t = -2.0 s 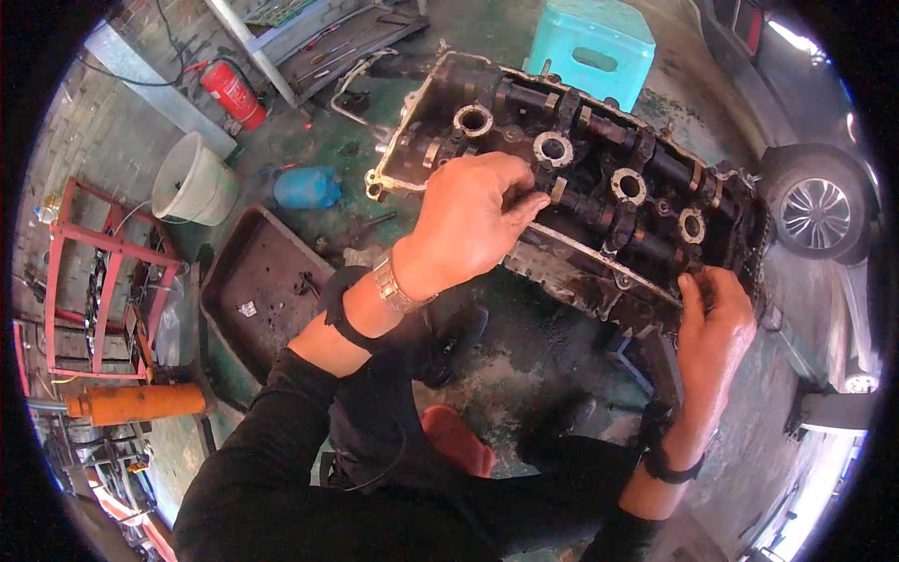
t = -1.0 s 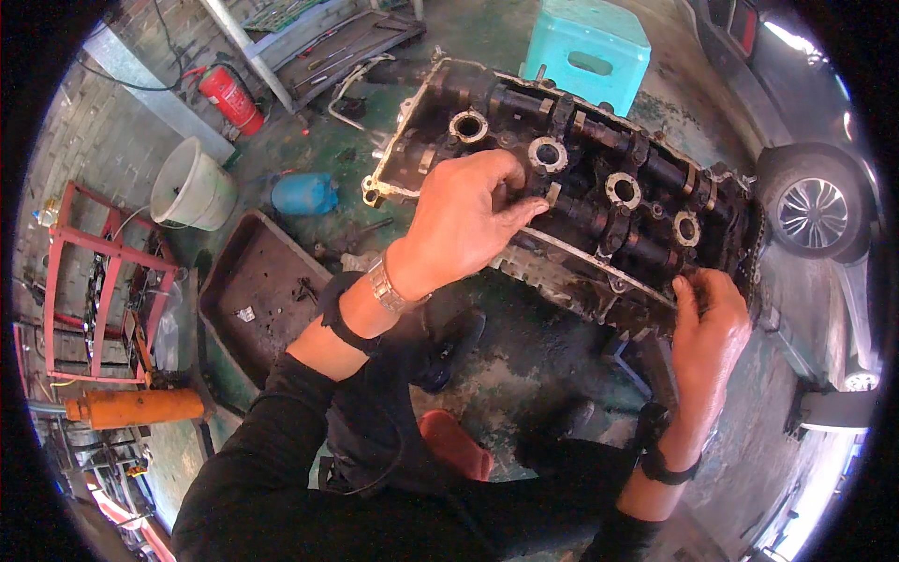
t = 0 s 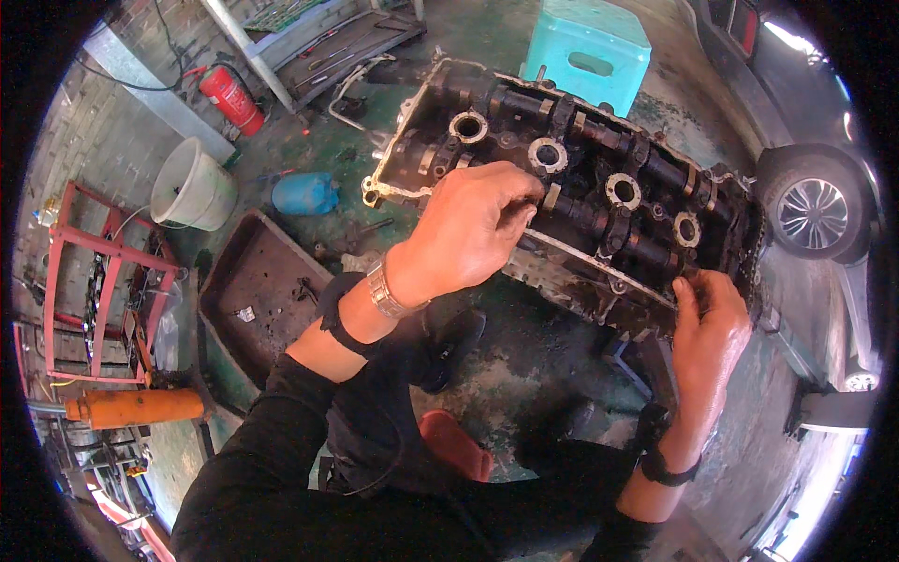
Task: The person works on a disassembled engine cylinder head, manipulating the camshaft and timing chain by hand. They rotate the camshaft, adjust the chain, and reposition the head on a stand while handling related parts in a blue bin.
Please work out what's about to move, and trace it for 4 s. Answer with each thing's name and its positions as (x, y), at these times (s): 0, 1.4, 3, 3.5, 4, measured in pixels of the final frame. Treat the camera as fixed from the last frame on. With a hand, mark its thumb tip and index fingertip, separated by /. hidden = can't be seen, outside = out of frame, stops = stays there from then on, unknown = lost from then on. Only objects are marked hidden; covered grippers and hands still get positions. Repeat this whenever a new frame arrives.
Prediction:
right hand: (684, 282)/(697, 280) (682, 283)/(695, 283) (615, 261)/(629, 242) (619, 246)/(637, 228) (626, 262)/(635, 249)

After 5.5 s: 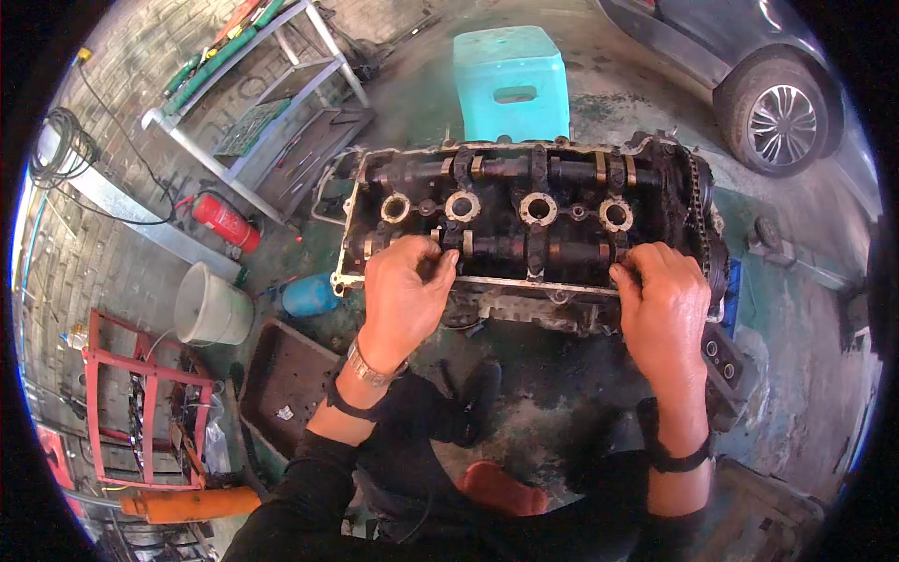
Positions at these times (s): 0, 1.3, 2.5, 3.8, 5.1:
left hand: (452, 255)/(437, 256) (452, 253)/(435, 251) (445, 250)/(431, 248) (446, 256)/(436, 249) (447, 224)/(432, 221)

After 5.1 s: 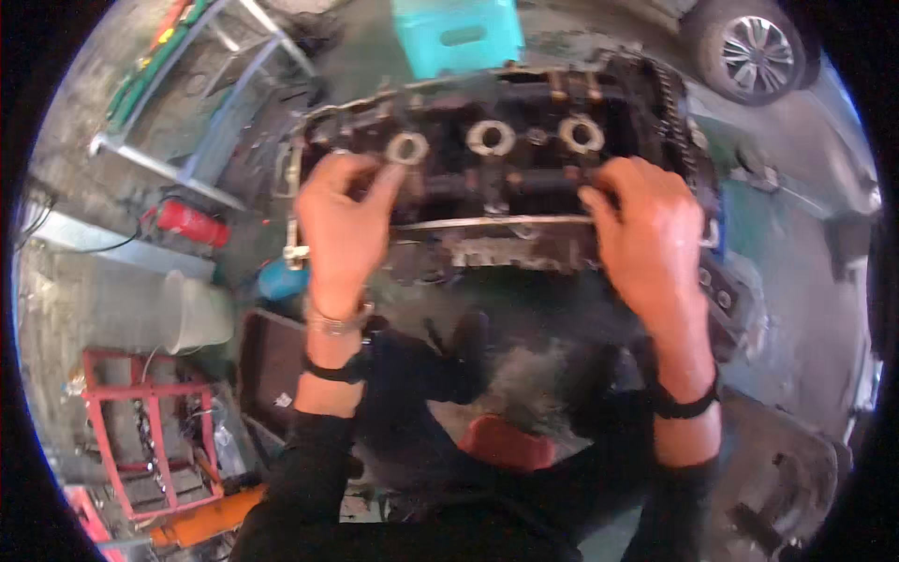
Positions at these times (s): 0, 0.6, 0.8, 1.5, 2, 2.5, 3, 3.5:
left hand: (395, 172)/(379, 171) (372, 155)/(357, 162) (367, 159)/(356, 163) (367, 163)/(363, 165) (367, 163)/(365, 165) (360, 165)/(355, 163) (343, 162)/(334, 155) (345, 161)/(336, 155)
right hand: (595, 190)/(606, 183) (579, 196)/(584, 188) (576, 197)/(581, 186) (576, 198)/(580, 186) (575, 193)/(578, 185) (573, 191)/(575, 187) (555, 194)/(563, 182) (555, 192)/(564, 181)

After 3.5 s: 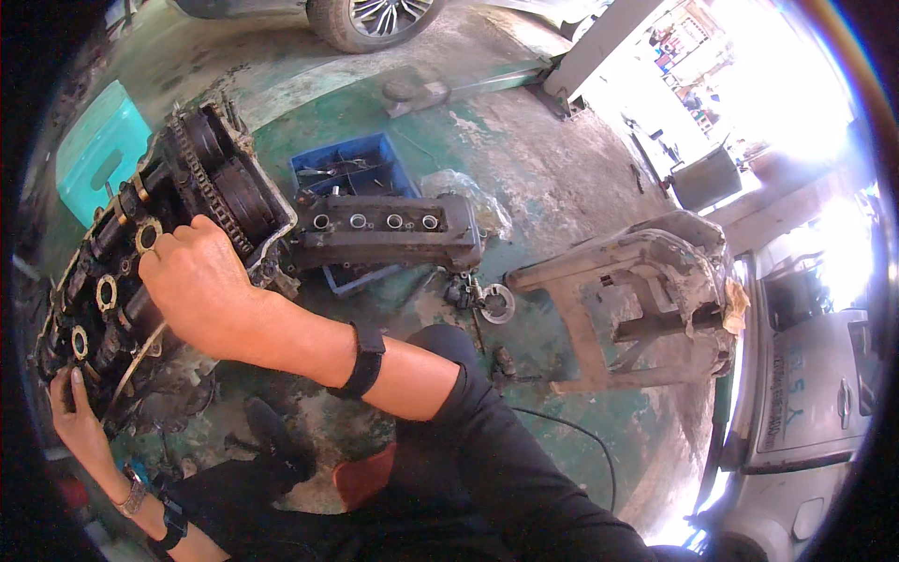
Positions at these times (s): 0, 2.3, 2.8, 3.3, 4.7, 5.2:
small dark camshaft cap bolt: hidden (366, 145) (470, 177) hidden hidden hidden
left hand: (71, 373)/(66, 369) (52, 307)/(43, 314) unknown
right hand: (165, 296)/(165, 281) (359, 164)/(382, 141) (459, 189)/(476, 163) (475, 154)/(488, 148) (492, 211)/(493, 212) (443, 196)/(445, 193)

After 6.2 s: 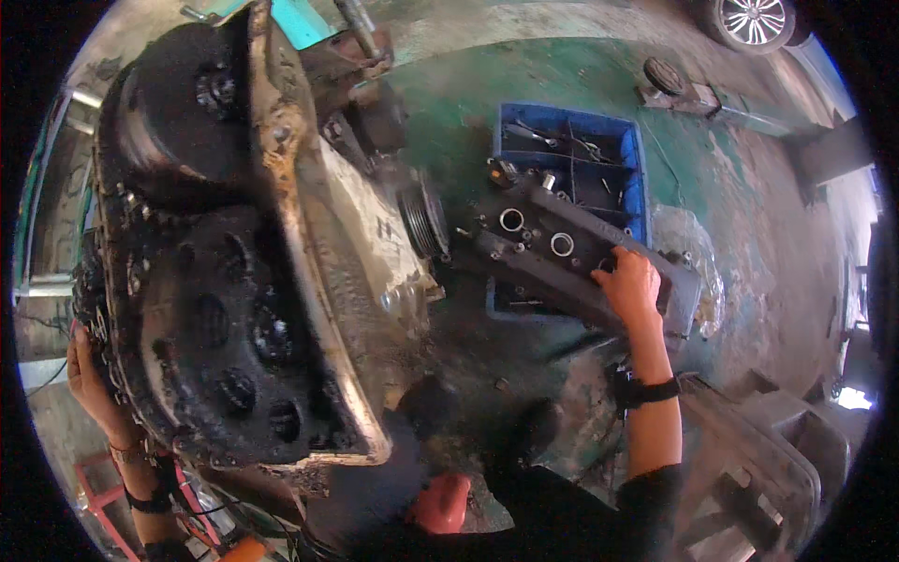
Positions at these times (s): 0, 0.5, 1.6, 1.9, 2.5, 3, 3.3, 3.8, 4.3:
left hand: (79, 336)/(86, 323) (96, 353)/(80, 326) (81, 342)/(80, 324) (81, 341)/(80, 323) (79, 335)/(87, 324) (82, 329)/(94, 333) (78, 327)/(91, 326) (78, 334)/(89, 329) (83, 321)/(90, 315)
right hand: (599, 273)/(616, 258) (646, 267)/(648, 258) (564, 261)/(577, 257) (566, 260)/(576, 257) (567, 257)/(577, 256) (566, 257)/(578, 254) (566, 258)/(577, 255) (567, 253)/(578, 251) (584, 219)/(600, 205)

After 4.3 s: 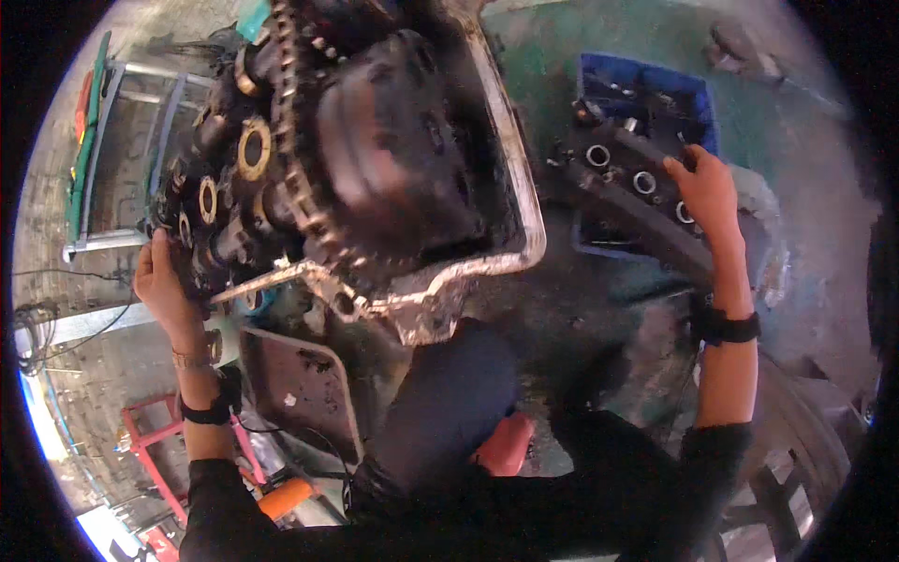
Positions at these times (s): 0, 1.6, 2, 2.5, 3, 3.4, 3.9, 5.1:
right hand: (664, 158)/(677, 149) (573, 275)/(623, 227) (624, 227)/(663, 176) (655, 205)/(676, 161) (689, 198)/(704, 164) (702, 199)/(713, 168) (711, 199)/(720, 172) (707, 204)/(719, 174)

